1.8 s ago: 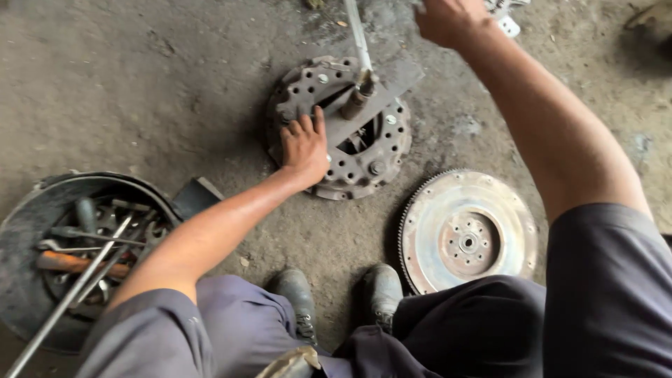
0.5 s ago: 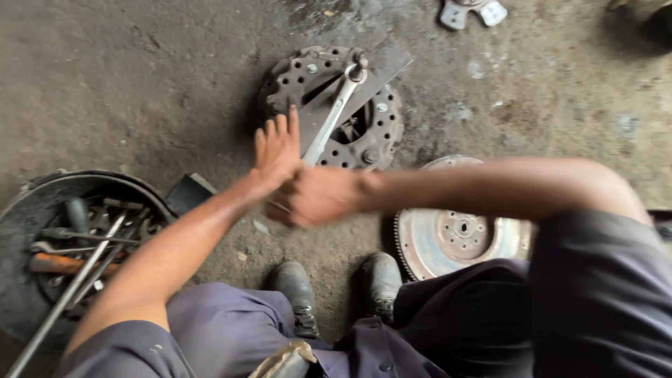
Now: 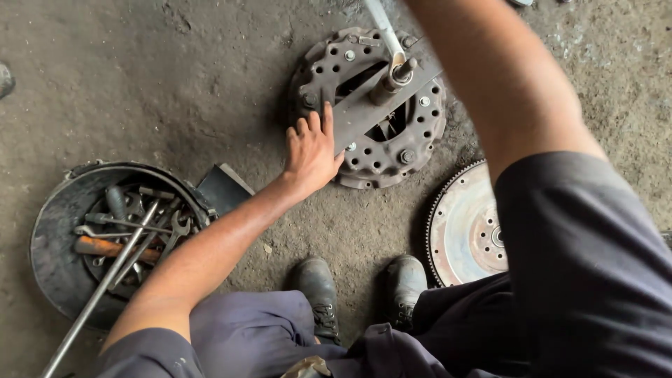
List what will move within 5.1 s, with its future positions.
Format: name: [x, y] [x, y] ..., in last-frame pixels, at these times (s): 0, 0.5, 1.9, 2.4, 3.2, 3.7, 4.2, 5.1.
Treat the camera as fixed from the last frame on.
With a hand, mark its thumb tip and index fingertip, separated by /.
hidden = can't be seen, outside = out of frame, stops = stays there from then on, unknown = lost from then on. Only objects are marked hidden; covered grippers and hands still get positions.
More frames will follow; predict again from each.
long silver ring wrench: [411, 82] [458, 41] [420, 150] [339, 142] [321, 128] [320, 132] [424, 123] [420, 68]
left hand: [342, 156]/[323, 103] [338, 155]/[319, 105] [337, 132]/[317, 96] [334, 126]/[324, 104] [323, 126]/[306, 97] [330, 128]/[308, 98] [332, 129]/[305, 92] [312, 146]/[290, 108]

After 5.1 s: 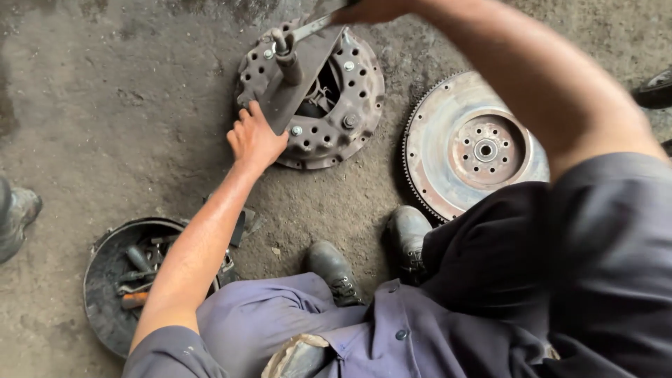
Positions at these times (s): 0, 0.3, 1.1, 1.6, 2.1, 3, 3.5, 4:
long silver ring wrench: [336, 18] [349, 17] [342, 23] [370, 33] [370, 33] [293, 144] [338, 57] outside
flat dark steel bar: [297, 73] [297, 73] [309, 66] [303, 68] [288, 78] [277, 92] [266, 84] [274, 85]
left hand: [286, 131]/[254, 107] [287, 131]/[250, 103] [285, 115]/[240, 91] [281, 122]/[274, 115] [289, 123]/[252, 100] [288, 139]/[259, 106] [281, 134]/[260, 117] [283, 140]/[258, 117]
right hand: [324, 21]/[338, 14] [378, 25]/[387, 26] [385, 20]/[379, 38] [340, 7]/[347, 15] [365, 12]/[359, 20] [317, 235]/[282, 230] unknown

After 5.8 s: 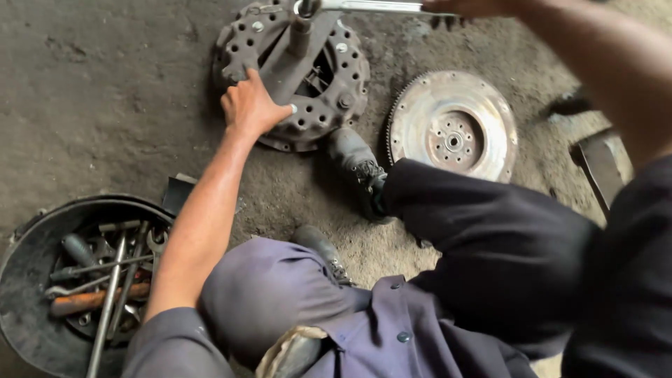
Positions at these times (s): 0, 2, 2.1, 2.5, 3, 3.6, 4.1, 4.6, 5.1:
long silver ring wrench: hidden hidden hidden outside outside outside outside outside [347, 63]
flat dark steel bar: [297, 53] [313, 47] [313, 47] [315, 60] [313, 67] [322, 67] [313, 64] stops
left hand: [293, 108]/[249, 72] [301, 103]/[268, 80] [301, 102]/[268, 77] [304, 108]/[276, 70] [295, 113]/[277, 70] [300, 115]/[282, 73] [299, 122]/[280, 79] [310, 94]/[275, 63] [352, 77]/[359, 82]

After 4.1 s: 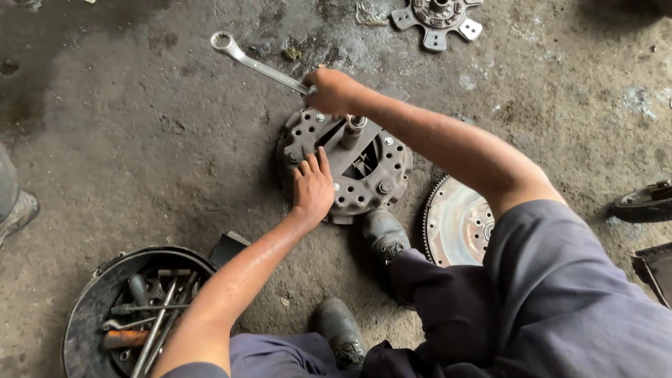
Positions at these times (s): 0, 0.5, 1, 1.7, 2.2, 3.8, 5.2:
long silver ring wrench: [284, 79] [311, 48] [366, 145] [383, 132] [415, 94] [373, 83] [436, 93]
left hand: [331, 182]/[318, 147] [340, 161]/[315, 135] [370, 156]/[377, 159] [395, 156]/[393, 159] [355, 119]/[339, 90] [358, 119]/[349, 100] [332, 174]/[307, 141]
right hand: [307, 99]/[306, 90] [329, 50]/[339, 65] [363, 118]/[379, 113] [384, 107]/[378, 122] [400, 84]/[405, 97] [373, 91]/[383, 89] [467, 89]/[472, 86]

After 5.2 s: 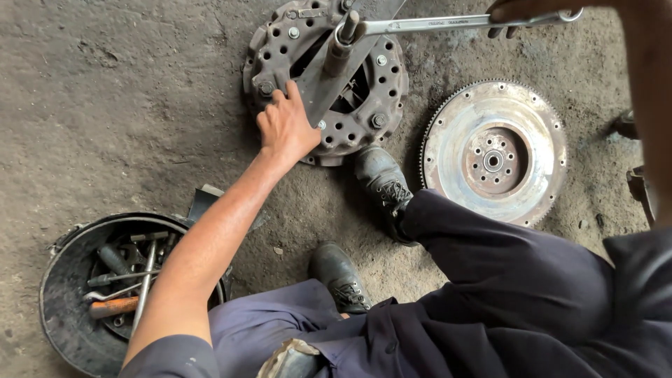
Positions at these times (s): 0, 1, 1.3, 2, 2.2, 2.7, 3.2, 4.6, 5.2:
long silver ring wrench: [457, 22] [399, 132] [328, 141] [321, 148] [353, 139] [446, 35] [402, 15] [454, 8] [368, 28]
left hand: [320, 128]/[288, 86] [320, 134]/[284, 92] [336, 134]/[291, 98] [321, 126]/[289, 81] [319, 131]/[289, 78] [320, 128]/[286, 77] [320, 129]/[286, 77] [325, 131]/[289, 79] [329, 128]/[291, 98]
right hand: [498, 18]/[504, 13] [408, 200]/[400, 204] [278, 194]/[275, 212] [326, 108]/[318, 106] [350, 102]/[342, 102] [392, 35]/[398, 41] [385, 22]/[398, 17] [427, 50]/[431, 51] [501, 37]/[507, 28]

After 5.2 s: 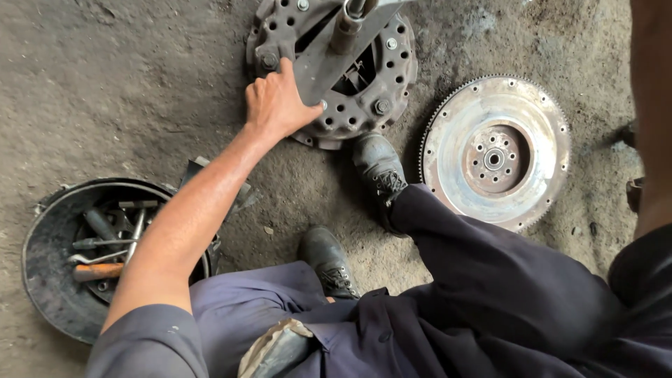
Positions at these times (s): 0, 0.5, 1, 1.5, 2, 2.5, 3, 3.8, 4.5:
long silver ring wrench: [370, 3] [461, 56] [453, 69] [380, 125] [315, 119] [300, 125] [424, 62] [443, 2] [472, 10]
left hand: [321, 105]/[284, 70] [321, 112]/[279, 59] [322, 114]/[285, 79] [327, 119]/[292, 81] [318, 108]/[284, 84] [297, 95]/[277, 57] [310, 111]/[282, 56] [319, 111]/[282, 69] [319, 104]/[279, 69]
right hand: [506, 24]/[513, 15] [536, 55]/[561, 41] [489, 99]/[489, 126] [345, 182]/[357, 205] [261, 159]/[248, 174] [295, 107]/[288, 112] [412, 56]/[414, 82] outside/[470, 3] [531, 10]/[527, 18]

